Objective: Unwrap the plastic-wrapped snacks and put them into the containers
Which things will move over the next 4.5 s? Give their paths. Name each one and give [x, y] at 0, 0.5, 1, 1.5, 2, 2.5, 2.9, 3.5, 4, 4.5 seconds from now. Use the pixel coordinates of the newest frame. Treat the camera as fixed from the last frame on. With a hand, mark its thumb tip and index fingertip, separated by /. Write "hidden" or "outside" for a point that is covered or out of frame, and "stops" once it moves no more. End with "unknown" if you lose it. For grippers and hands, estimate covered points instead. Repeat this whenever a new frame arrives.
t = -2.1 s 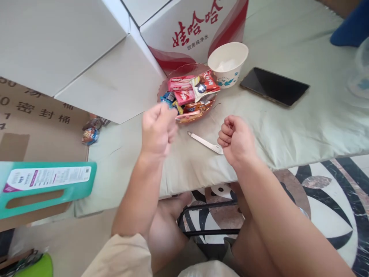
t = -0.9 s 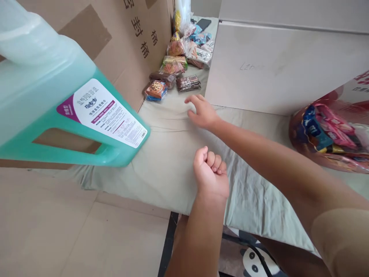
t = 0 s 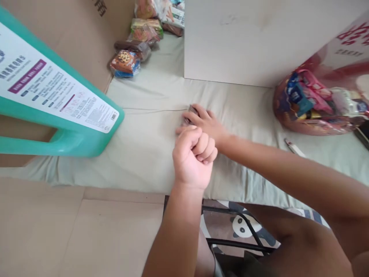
dark brown chocolate snack packets: [191, 115] [319, 151] [309, 156] [284, 162] [291, 163] [292, 163] [276, 156] [297, 159] [292, 164] [286, 160]
clear plastic wrap sheet: [191, 115] [319, 151] [316, 157] [290, 162] [293, 160] [296, 161] [283, 156] [303, 159] [289, 180] [279, 179]
left hand: [201, 126]/[188, 149] [293, 143]/[281, 147] [316, 151]/[287, 138] [280, 169]/[279, 156] [273, 147]/[272, 149] [262, 142]/[257, 141] [232, 142]/[232, 141] [276, 159]/[278, 166] [274, 170]/[266, 173] [257, 153]/[259, 156]
right hand: [185, 137]/[180, 133] [350, 152]/[316, 141] [328, 170]/[324, 152] [306, 170]/[300, 160] [294, 174]/[293, 152] [324, 171]/[319, 172] [334, 169]/[319, 168] [329, 174]/[320, 175] [307, 186]/[302, 196] [304, 181]/[293, 162]

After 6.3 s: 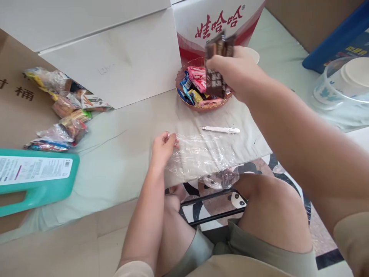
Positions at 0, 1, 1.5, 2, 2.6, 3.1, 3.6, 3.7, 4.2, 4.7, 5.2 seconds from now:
dark brown chocolate snack packets: [218, 65] [196, 86] stops
clear plastic wrap sheet: [202, 156] [203, 149] [205, 144] [204, 142] [203, 127] [204, 135] [202, 135] [203, 135] [209, 139] [199, 141] [196, 144]
left hand: [175, 134]/[173, 142] [174, 129]/[168, 136] [170, 127]/[159, 135] [178, 139]/[175, 139] [168, 130]/[168, 130] [163, 136]/[160, 137] [159, 136]/[166, 134] [152, 128]/[163, 135] [151, 122]/[160, 136] [161, 134]/[155, 131] [150, 126]/[153, 134]
right hand: [205, 66]/[211, 66] [222, 134]/[222, 125] [233, 118]/[232, 123] unknown

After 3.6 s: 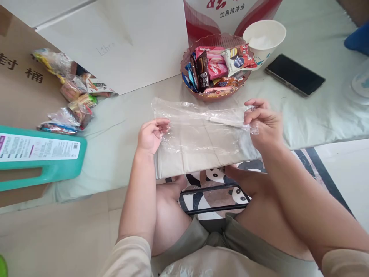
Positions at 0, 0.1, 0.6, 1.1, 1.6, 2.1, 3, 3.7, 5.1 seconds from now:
clear plastic wrap sheet: [205, 127] [205, 127] [211, 132] [200, 133] [196, 137] [204, 134] [206, 166] [212, 143] [219, 135]
left hand: [159, 126]/[167, 123] [152, 117]/[163, 125] [151, 109]/[160, 126] [161, 123]/[154, 119] [150, 114]/[152, 123] [171, 135]/[165, 116] [188, 152]/[196, 131] [195, 126]/[192, 129] [210, 134]/[205, 139]
right hand: [240, 116]/[242, 125] [243, 114]/[244, 129] [260, 120]/[253, 142] [242, 127]/[234, 143] [228, 135]/[228, 119] [240, 123]/[243, 116] [206, 153]/[206, 145] [219, 131]/[223, 133] [230, 120]/[234, 126]

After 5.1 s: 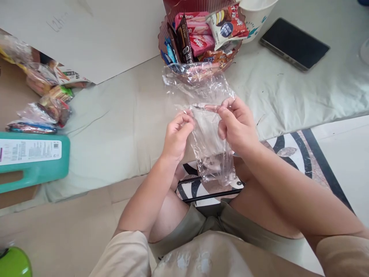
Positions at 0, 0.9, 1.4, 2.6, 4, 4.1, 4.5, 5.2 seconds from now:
clear plastic wrap sheet: [205, 123] [208, 127] [202, 139] [199, 128] [204, 143] [198, 132] [201, 120] [204, 134]
left hand: [195, 123]/[191, 128] [193, 118]/[185, 120] [195, 131]/[191, 120] [185, 124]/[185, 117] [179, 114]/[175, 123] [173, 109]/[170, 118] [191, 128]/[191, 125] [175, 125]/[181, 132]
right hand: [215, 104]/[221, 112] [219, 104]/[222, 112] [214, 116]/[230, 89] [219, 125]/[210, 127] [214, 114]/[216, 115] [205, 123]/[209, 121] [206, 124]/[216, 124] [216, 123]/[213, 126]

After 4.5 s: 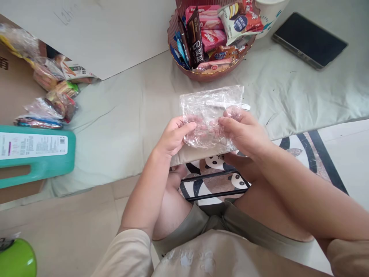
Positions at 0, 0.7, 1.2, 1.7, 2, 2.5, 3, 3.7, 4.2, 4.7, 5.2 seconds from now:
clear plastic wrap sheet: [210, 117] [215, 131] [203, 126] [209, 120] [210, 126] [209, 130] [207, 121] [187, 106] outside outside [257, 19]
white paper bowl with blue print: [270, 12] [270, 12] [270, 12] [270, 12] [270, 12] [270, 12] [270, 12] [270, 12] [270, 12] outside [253, 21]
left hand: [201, 124]/[200, 122] [185, 121]/[190, 129] [192, 127]/[188, 117] [196, 121]/[191, 108] [209, 126]/[206, 108] [212, 128]/[208, 115] [208, 118]/[204, 110] [185, 94]/[176, 107] outside [263, 32]/[269, 16] [249, 45]/[247, 39]
right hand: [216, 121]/[226, 121] [227, 120]/[223, 123] [212, 128]/[217, 114] [211, 123]/[212, 117] [209, 127]/[205, 118] [212, 125]/[215, 117] [211, 119]/[217, 119] [245, 75]/[242, 80] [274, 59]/[273, 61] [266, 63]/[267, 66] [275, 48]/[271, 52]

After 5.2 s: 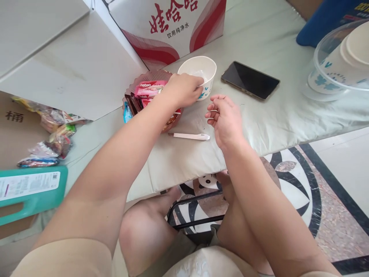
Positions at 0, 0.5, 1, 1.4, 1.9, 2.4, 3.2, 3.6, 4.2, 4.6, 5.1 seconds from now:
clear plastic wrap sheet: [199, 76] [192, 81] [189, 83] stops
plastic-wrapped white and orange snack pack: [72, 119] [72, 119] [72, 119] [72, 119] [72, 119] [72, 119] [72, 126] [62, 145] [159, 166] [152, 164] [156, 163]
white paper bowl with blue print: [198, 77] [188, 78] [191, 79] [188, 84] stops
left hand: [201, 92]/[192, 92] [194, 101]/[192, 96] [202, 93]/[195, 86] [168, 140]/[147, 157] [128, 155]/[123, 168] [85, 166]/[86, 175] [83, 169]/[84, 178] [72, 164]/[79, 180] [138, 153]/[144, 149] [140, 150]/[149, 146] [151, 156]/[146, 152]
right hand: [212, 99]/[211, 100] [204, 104]/[203, 106] [203, 101]/[203, 105] [197, 107]/[215, 121] [158, 165]/[179, 178] [64, 156]/[60, 156] [84, 141]/[81, 135] [65, 161]/[65, 158] [158, 162]/[156, 154] [170, 184]/[157, 169] [162, 171]/[164, 173]

